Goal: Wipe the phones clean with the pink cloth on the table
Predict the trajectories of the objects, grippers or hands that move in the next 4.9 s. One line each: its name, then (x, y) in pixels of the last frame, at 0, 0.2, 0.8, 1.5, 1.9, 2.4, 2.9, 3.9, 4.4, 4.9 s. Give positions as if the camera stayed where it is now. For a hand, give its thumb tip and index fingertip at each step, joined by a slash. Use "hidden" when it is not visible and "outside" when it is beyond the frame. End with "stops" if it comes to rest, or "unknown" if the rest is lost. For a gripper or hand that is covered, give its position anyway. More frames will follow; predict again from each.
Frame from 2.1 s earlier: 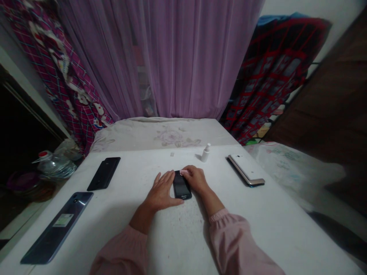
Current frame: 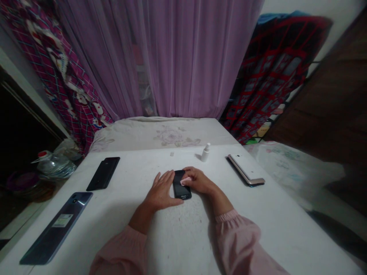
small pink cloth: (186, 181) (185, 180) (183, 174) (185, 181) (186, 186) (183, 171) (186, 179) (184, 171) (193, 177) (189, 178)

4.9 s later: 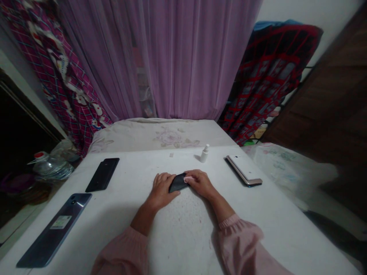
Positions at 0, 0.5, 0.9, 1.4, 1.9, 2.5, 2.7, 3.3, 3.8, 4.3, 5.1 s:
small black smartphone: (178, 183) (179, 182) (179, 182) (179, 184) (177, 184) (180, 195) (182, 203) (182, 205) (178, 195) (176, 183) (177, 184)
small pink cloth: (188, 179) (185, 173) (188, 184) (185, 176) (190, 187) (189, 185) (193, 195) (192, 197) (192, 198) (187, 181) (188, 181)
left hand: (177, 192)/(178, 176) (177, 191)/(178, 176) (176, 191)/(178, 176) (175, 193)/(174, 175) (171, 191)/(169, 178) (175, 204)/(172, 187) (176, 213)/(173, 194) (177, 216)/(173, 195) (173, 205)/(170, 188) (172, 191)/(169, 177) (170, 192)/(169, 176)
right hand: (186, 178)/(184, 179) (183, 174)/(182, 174) (185, 186)/(186, 186) (182, 175)/(182, 176) (186, 187)/(186, 188) (187, 184)/(186, 185) (190, 194)/(189, 195) (189, 197)/(189, 198) (190, 196)/(188, 197) (184, 180)/(184, 182) (185, 180)/(185, 184)

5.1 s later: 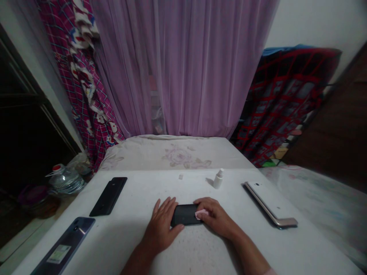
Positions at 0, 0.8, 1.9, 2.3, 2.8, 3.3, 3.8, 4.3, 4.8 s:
small pink cloth: (201, 214) (203, 218) (204, 216) (199, 210) (201, 211) (200, 211) (198, 206) (203, 216) (197, 205)
right hand: (197, 212)/(197, 217) (198, 219)/(199, 220) (199, 218)/(199, 220) (195, 207)/(195, 210) (197, 210)/(196, 213) (196, 210)/(196, 213) (194, 205)/(193, 207) (197, 217)/(198, 218) (193, 204)/(192, 205)

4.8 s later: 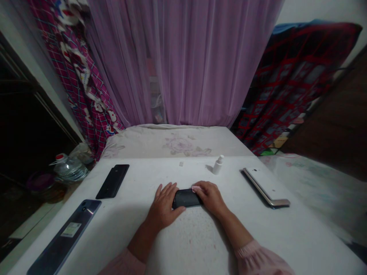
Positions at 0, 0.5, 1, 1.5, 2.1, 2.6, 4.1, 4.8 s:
small pink cloth: (197, 189) (201, 197) (198, 192) (198, 193) (202, 198) (198, 188) (203, 200) (199, 191)
right hand: (193, 188)/(192, 189) (196, 196)/(197, 199) (196, 191)/(195, 193) (196, 192)/(195, 193) (198, 197)/(199, 200) (195, 187)/(194, 189) (199, 200)/(200, 202) (197, 191)/(196, 194)

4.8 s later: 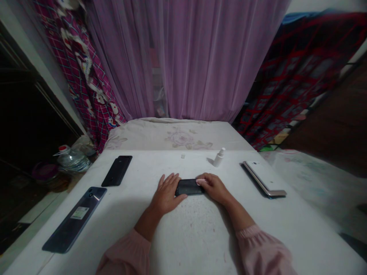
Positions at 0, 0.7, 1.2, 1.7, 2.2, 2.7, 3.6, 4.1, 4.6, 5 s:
small pink cloth: (200, 181) (200, 180) (202, 184) (200, 182) (202, 186) (201, 184) (201, 189) (194, 181) (190, 172) (197, 189)
right hand: (198, 181)/(197, 183) (198, 180)/(197, 182) (198, 183)/(199, 186) (198, 181)/(197, 183) (198, 185)/(199, 188) (197, 184)/(198, 187) (196, 191)/(198, 194) (192, 180)/(191, 181) (188, 171)/(187, 172) (192, 193)/(192, 191)

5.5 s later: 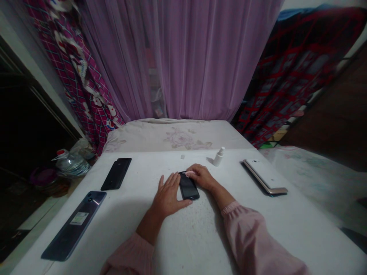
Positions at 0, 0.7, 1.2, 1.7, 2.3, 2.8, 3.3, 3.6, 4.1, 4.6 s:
small pink cloth: (190, 174) (198, 190) (192, 178) (190, 173) (190, 176) (191, 177) (192, 180) (190, 175) (191, 179) (193, 183)
right hand: (187, 174)/(186, 175) (193, 193)/(194, 192) (188, 179)/(189, 179) (187, 172)/(186, 173) (189, 175)/(185, 176) (189, 176)/(185, 176) (190, 182)/(187, 180) (187, 176)/(185, 176) (189, 179)/(187, 180) (192, 184)/(190, 185)

